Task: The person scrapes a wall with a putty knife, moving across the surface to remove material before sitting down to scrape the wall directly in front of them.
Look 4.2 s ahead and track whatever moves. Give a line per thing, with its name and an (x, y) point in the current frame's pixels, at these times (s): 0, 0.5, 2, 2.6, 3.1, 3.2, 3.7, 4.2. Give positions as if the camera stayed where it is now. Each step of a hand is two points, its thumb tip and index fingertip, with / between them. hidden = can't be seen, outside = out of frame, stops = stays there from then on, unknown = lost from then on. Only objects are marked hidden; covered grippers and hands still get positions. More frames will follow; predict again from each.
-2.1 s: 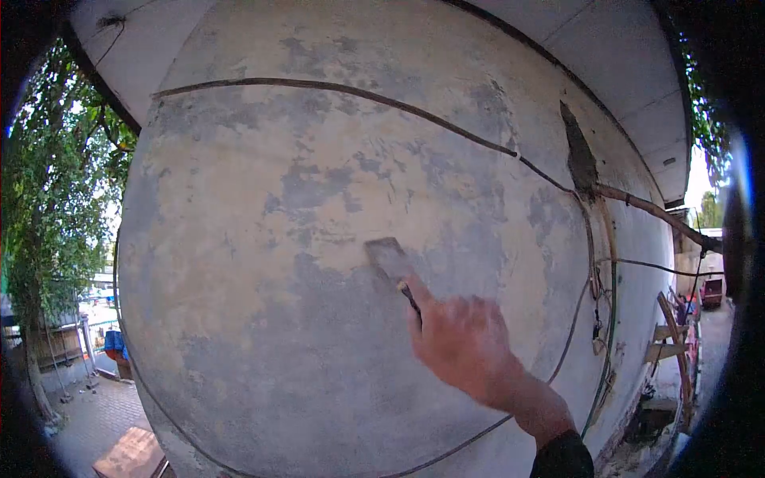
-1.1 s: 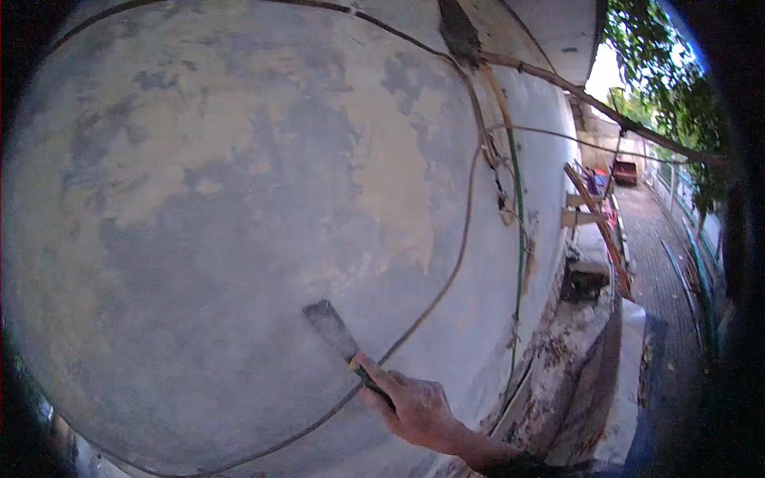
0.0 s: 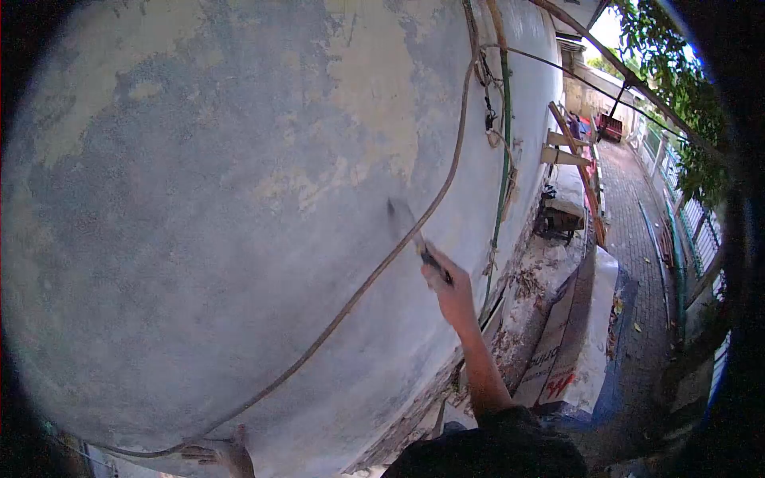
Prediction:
putty knife with dark handle: (418, 240) (424, 235) (421, 303) (449, 273) (407, 359) (393, 398) (399, 389) (391, 395)
left hand: (234, 428)/(201, 434) (227, 427)/(199, 433) (238, 425)/(210, 428) (240, 421)/(224, 429) (238, 430)/(209, 438) (236, 429)/(196, 437) (329, 453)/(299, 457) (408, 466)/(411, 460)
right hand: (428, 270)/(430, 249) (435, 261)/(436, 243) (420, 322)/(423, 308) (451, 279)/(449, 276) (398, 374)/(403, 366) (387, 409)/(389, 406) (396, 403)/(403, 398) (390, 406)/(396, 397)

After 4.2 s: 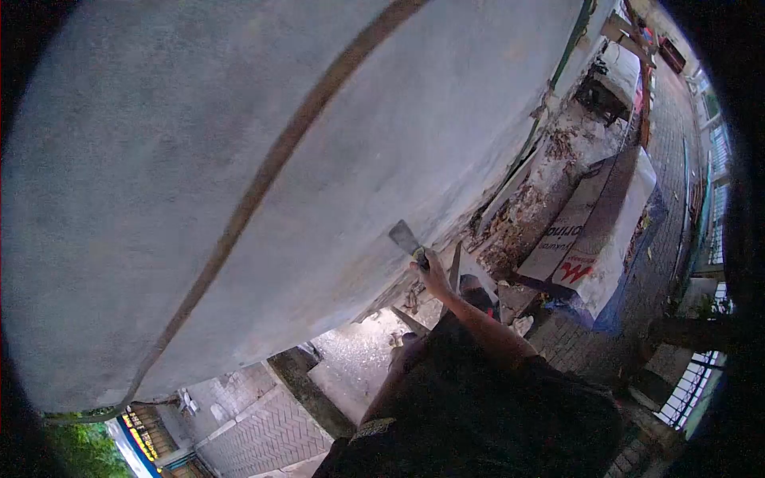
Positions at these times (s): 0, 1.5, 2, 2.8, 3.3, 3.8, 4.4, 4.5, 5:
putty knife with dark handle: (414, 247) (396, 300) (360, 301) (322, 294) (318, 285) (412, 280) (419, 247) (420, 243) (413, 242)
left hand: (423, 344)/(426, 334) (398, 310)/(403, 303) (366, 310)/(375, 305) (321, 299)/(339, 301) (322, 288)/(336, 285) (409, 289)/(416, 285) (419, 322)/(421, 318) stops
right hand: (412, 264)/(419, 251) (412, 317)/(408, 311) (412, 307)/(411, 307) (416, 307)/(413, 306) (415, 312)/(412, 312) (419, 302)/(419, 293) (424, 264)/(427, 262) (423, 262)/(427, 262) (414, 262)/(422, 265)

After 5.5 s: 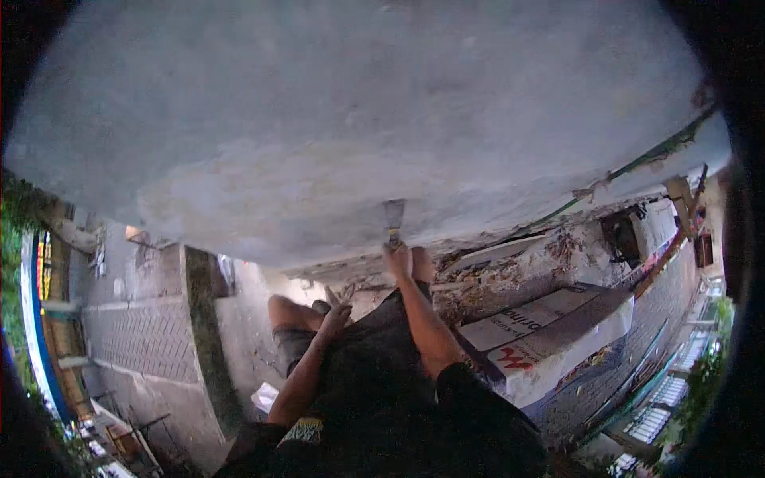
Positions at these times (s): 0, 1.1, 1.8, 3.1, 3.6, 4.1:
left hand: (348, 308)/(349, 304) (350, 311)/(351, 307) (389, 220)/(384, 218) (396, 214)/(392, 216) stops
right hand: (384, 243)/(391, 244) (381, 249)/(391, 254) (381, 254)/(390, 258) (388, 248)/(398, 246) (400, 252)/(405, 253) (392, 250)/(397, 243)

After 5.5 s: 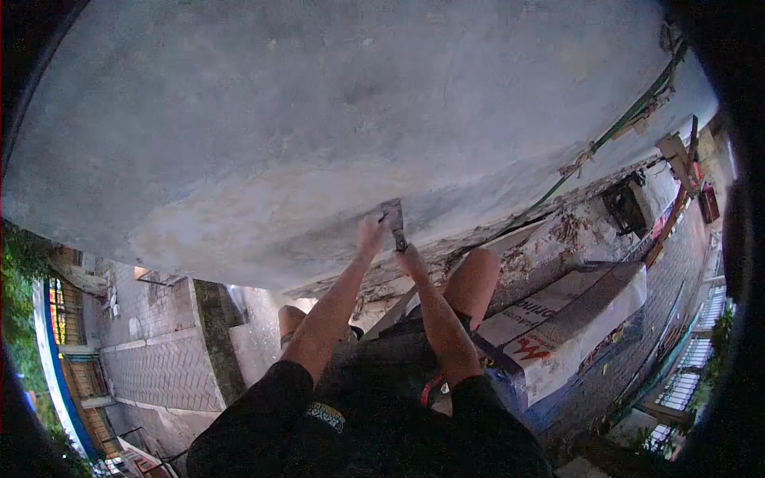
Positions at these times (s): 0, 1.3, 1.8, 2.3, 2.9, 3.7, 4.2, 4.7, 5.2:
putty knife with dark handle: (396, 225) (395, 229) (392, 229) (391, 223) (383, 230) (377, 238) (378, 231) (378, 237) (371, 237)
left hand: (391, 219)/(391, 218) (388, 218)/(388, 223) (388, 219)/(384, 224) (380, 218)/(375, 223) (373, 227)/(367, 225) (373, 225)/(371, 226) (371, 222)/(369, 222) (366, 228)/(366, 220) (358, 229)/(359, 223)
right hand: (392, 258)/(400, 257) (394, 258)/(406, 256) (391, 257)/(400, 252) (386, 253)/(391, 256) (380, 264)/(387, 267) (376, 267)/(387, 261) (376, 262)/(386, 261) (378, 262)/(389, 259) (379, 265)/(384, 266)

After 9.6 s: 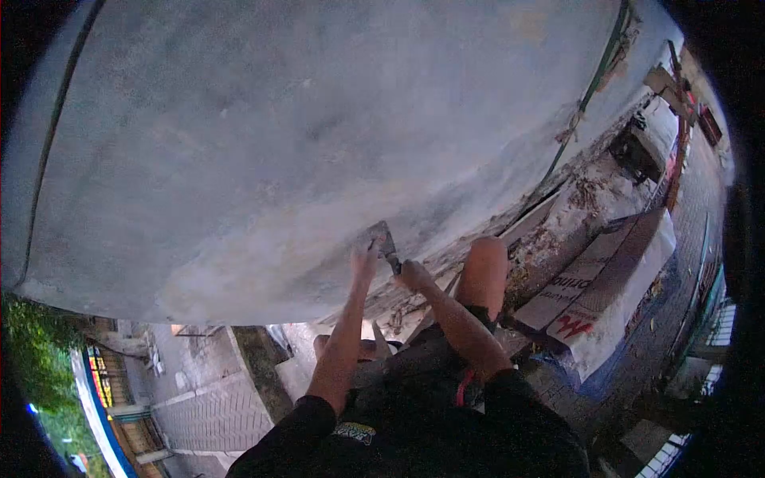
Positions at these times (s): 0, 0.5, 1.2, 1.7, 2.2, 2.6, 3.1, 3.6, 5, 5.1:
putty knife with dark handle: (388, 247) (390, 248) (383, 242) (380, 236) (376, 245) (406, 268) (373, 275) (377, 244) (385, 232) (387, 239)
left hand: (379, 237)/(377, 236) (377, 240)/(378, 246) (376, 233)/(377, 234) (374, 229)/(368, 238) (365, 240)/(367, 245) (356, 300)/(368, 306) (364, 281)/(378, 279) (371, 242)/(379, 249) (383, 232)/(386, 238) (386, 238)/(388, 242)
right hand: (391, 278)/(402, 271) (392, 275)/(404, 271) (390, 270)/(401, 267) (385, 266)/(400, 259) (379, 275)/(391, 272) (401, 273)/(408, 278) (390, 287)/(395, 281) (379, 273)/(388, 277) (387, 263)/(392, 263) (388, 269)/(393, 270)

